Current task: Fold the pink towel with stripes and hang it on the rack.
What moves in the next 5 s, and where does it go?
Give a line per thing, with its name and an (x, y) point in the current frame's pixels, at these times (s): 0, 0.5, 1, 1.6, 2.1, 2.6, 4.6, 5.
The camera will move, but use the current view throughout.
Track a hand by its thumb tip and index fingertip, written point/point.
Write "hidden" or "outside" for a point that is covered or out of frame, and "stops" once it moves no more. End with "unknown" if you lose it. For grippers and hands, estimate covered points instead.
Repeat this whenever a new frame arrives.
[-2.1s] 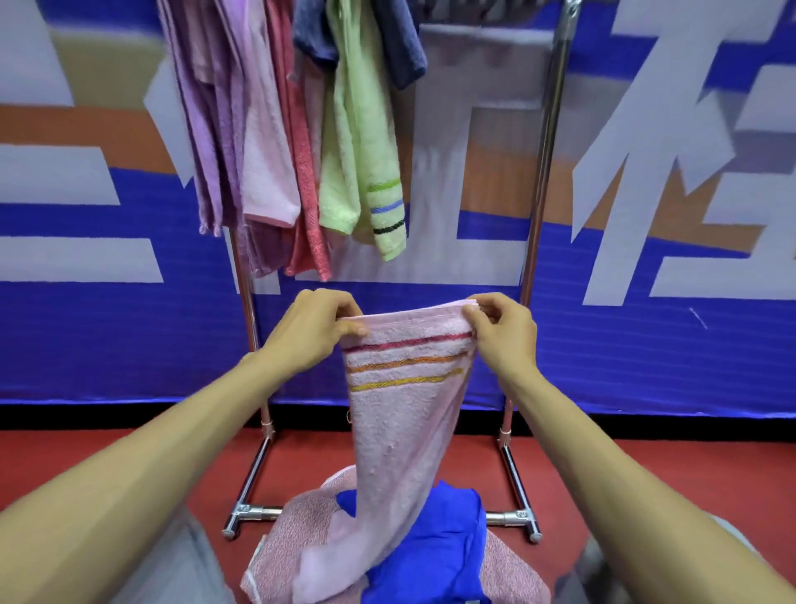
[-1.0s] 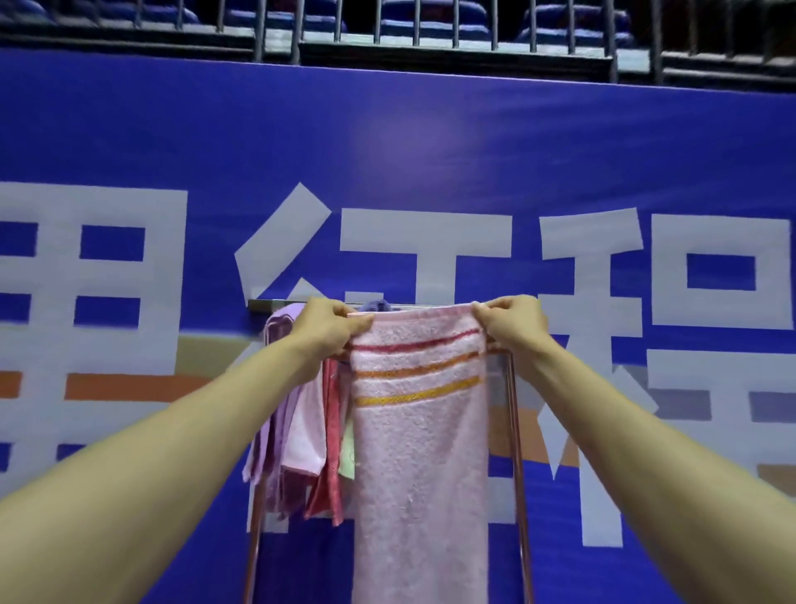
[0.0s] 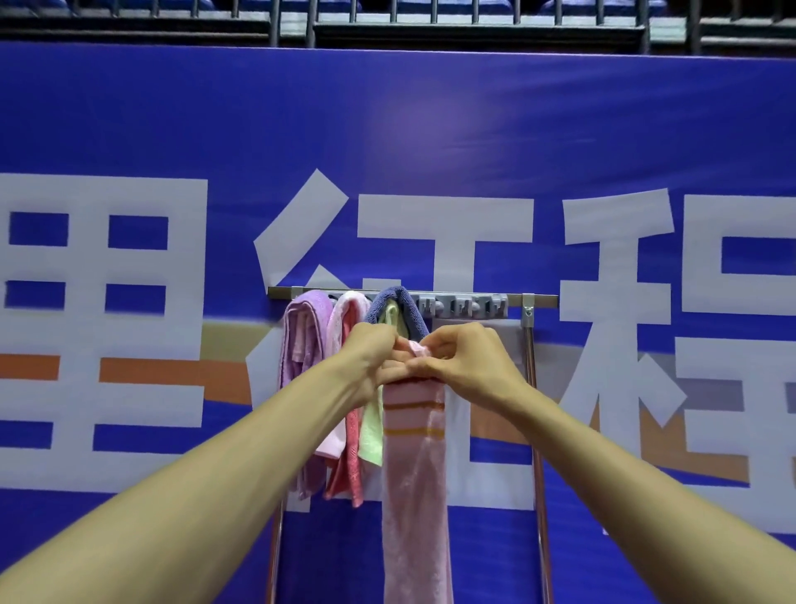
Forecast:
pink towel with stripes: (415, 498) (424, 501) (441, 502) (452, 552) (433, 542) (442, 487) (440, 334) (431, 295)
left hand: (398, 352)/(420, 354) (422, 346)/(420, 344) (429, 312)/(437, 321) (379, 374)/(377, 362) (394, 438)/(417, 473) (422, 459)/(435, 464) (434, 317)/(417, 322) (412, 270)/(401, 272)
right hand: (406, 357)/(414, 354) (441, 318)/(439, 319) (463, 306)/(458, 319) (445, 438)/(442, 458) (444, 404)/(444, 394) (460, 409)/(462, 399) (466, 298)/(462, 315) (452, 267)/(463, 274)

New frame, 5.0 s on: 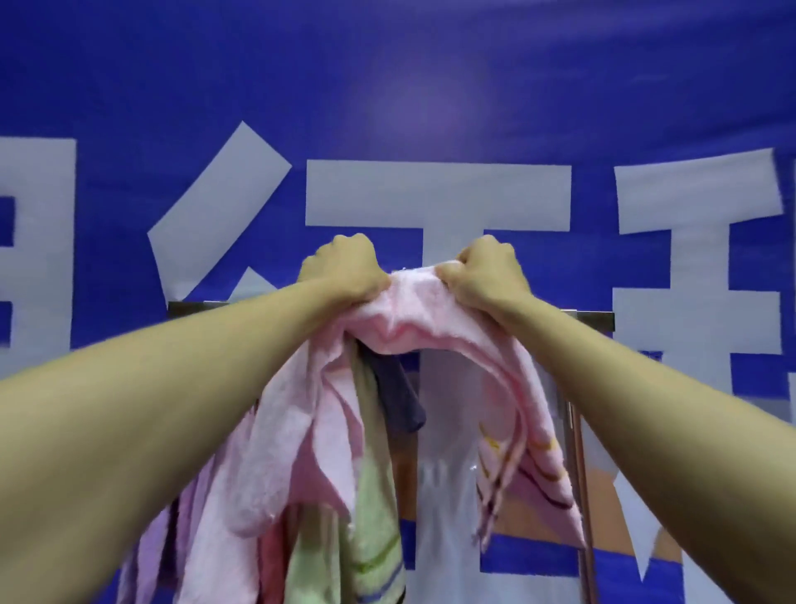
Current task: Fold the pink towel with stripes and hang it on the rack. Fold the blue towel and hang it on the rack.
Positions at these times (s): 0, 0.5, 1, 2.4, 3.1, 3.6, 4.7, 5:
pink towel with stripes: (417, 314) (427, 394) (438, 483) outside stops
left hand: (383, 275)/(363, 277) (409, 333)/(387, 339) (399, 390)/(398, 380) outside outside outside outside outside
right hand: (451, 269)/(469, 281) (443, 351)/(449, 364) (440, 387)/(454, 405) outside outside outside outside outside

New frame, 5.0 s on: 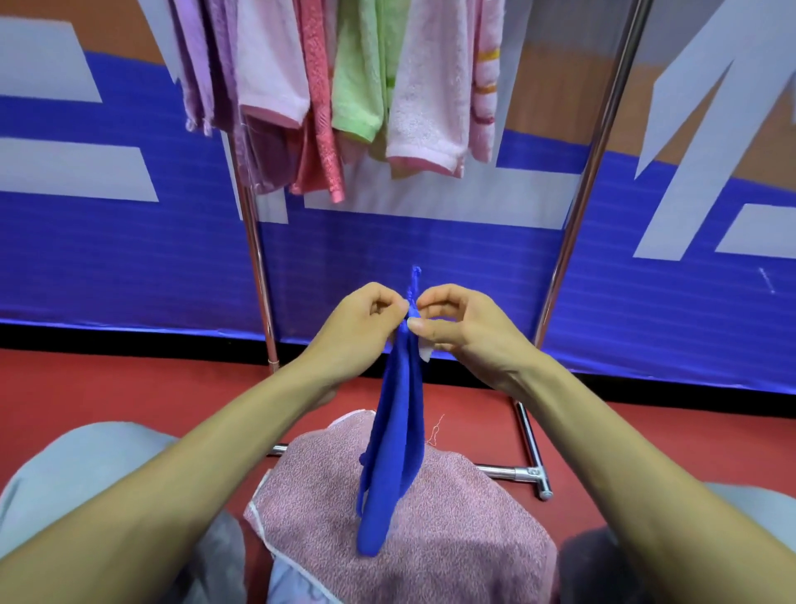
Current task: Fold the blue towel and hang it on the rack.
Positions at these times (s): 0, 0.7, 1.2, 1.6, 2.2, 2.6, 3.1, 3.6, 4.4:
bright blue towel: (396, 423) (416, 418) (372, 396) (350, 367) (376, 416) (373, 387) (435, 410) (415, 394) (391, 411)
left hand: (403, 301)/(408, 311) (404, 297)/(395, 318) (317, 252)/(331, 258) (345, 263)/(356, 278) (343, 250)/(357, 268) (338, 265)/(338, 283) (415, 310)/(426, 312) (415, 304)/(418, 310) (399, 307)/(411, 283)
right hand: (404, 326)/(415, 307) (425, 341)/(428, 353) (452, 400)/(458, 397) (412, 387)/(431, 367) (422, 395)/(430, 396) (427, 358)/(431, 371) (456, 315)/(433, 315) (453, 309)/(443, 309) (412, 350)/(405, 319)

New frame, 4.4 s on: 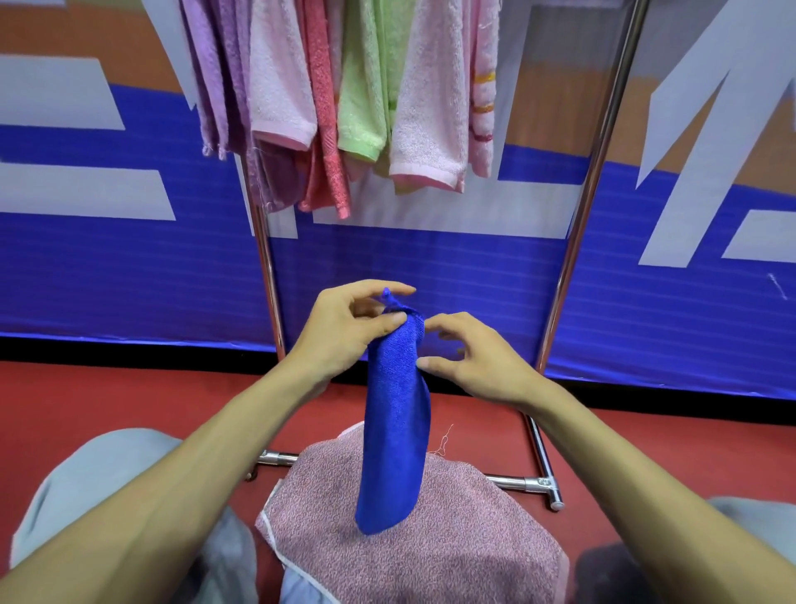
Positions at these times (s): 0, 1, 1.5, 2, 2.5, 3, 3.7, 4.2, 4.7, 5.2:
bright blue towel: (396, 417) (384, 395) (411, 389) (426, 395) (420, 435) (414, 411) (437, 403) (391, 412) (460, 370) (432, 379)
left hand: (403, 318)/(414, 295) (346, 295)/(362, 293) (347, 296)/(355, 300) (364, 301)/(372, 302) (410, 320)/(411, 319) (417, 335)/(423, 337) (418, 328)/(412, 304) (415, 310)/(401, 322) (417, 336)/(396, 309) (453, 373)/(432, 348)
right hand: (416, 359)/(410, 329) (452, 351)/(462, 349) (465, 324)/(474, 324) (465, 329)/(458, 336) (443, 327)/(437, 339) (425, 330)/(415, 339) (456, 321)/(436, 323) (430, 300)/(431, 314) (460, 292)/(466, 297) (480, 270)/(476, 274)

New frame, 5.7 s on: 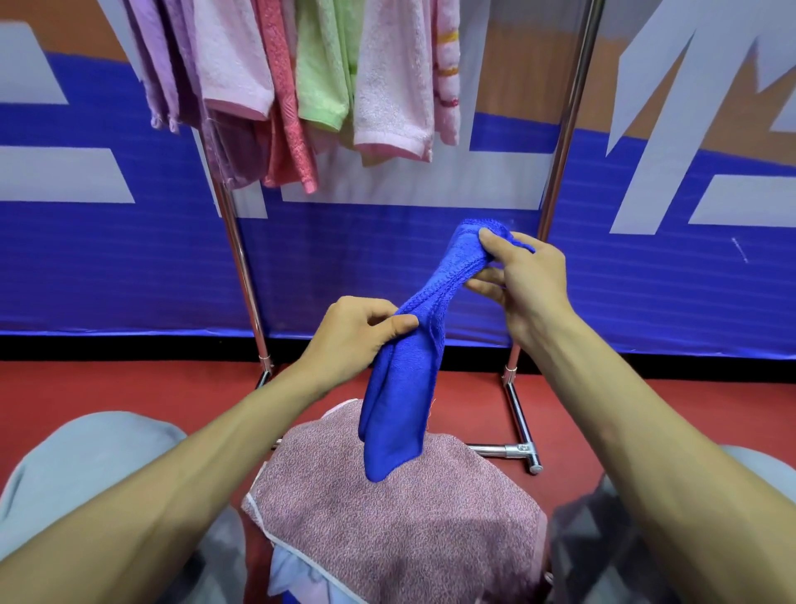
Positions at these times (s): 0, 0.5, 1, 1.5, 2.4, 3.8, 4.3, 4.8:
bright blue towel: (417, 342) (426, 326) (466, 318) (432, 319) (443, 335) (413, 297) (435, 256) (362, 17)
left hand: (414, 316)/(395, 343) (369, 346)/(377, 336) (455, 364)/(422, 343) (391, 334)/(390, 333) (353, 383)/(388, 392) (302, 158)/(314, 168) (395, 149)/(397, 118) outside
right hand: (479, 234)/(477, 238) (481, 233)/(482, 237) (479, 233)/(482, 238) (496, 229)/(496, 232) (469, 250)/(471, 249) (423, 240)/(405, 248) (447, 136)/(450, 140) outside

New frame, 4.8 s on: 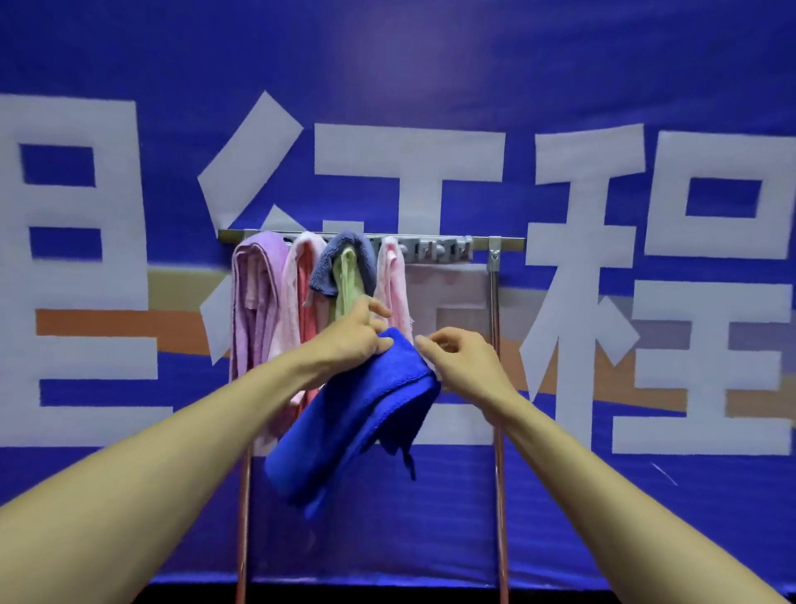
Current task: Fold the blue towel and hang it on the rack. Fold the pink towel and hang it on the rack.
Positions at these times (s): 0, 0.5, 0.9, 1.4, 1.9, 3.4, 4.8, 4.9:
bright blue towel: (361, 408) (400, 303) (388, 263) (386, 241) (376, 304) hidden hidden hidden
left hand: (383, 345)/(390, 319) (403, 279)/(395, 259) (383, 244)/(385, 263) (376, 228)/(376, 221) (380, 262)/(379, 264) (373, 597)/(384, 602) outside outside
right hand: (420, 338)/(416, 352) (411, 268)/(417, 283) (413, 221)/(414, 234) (421, 253)/(414, 239) (408, 264)/(397, 265) outside/(416, 603) outside outside

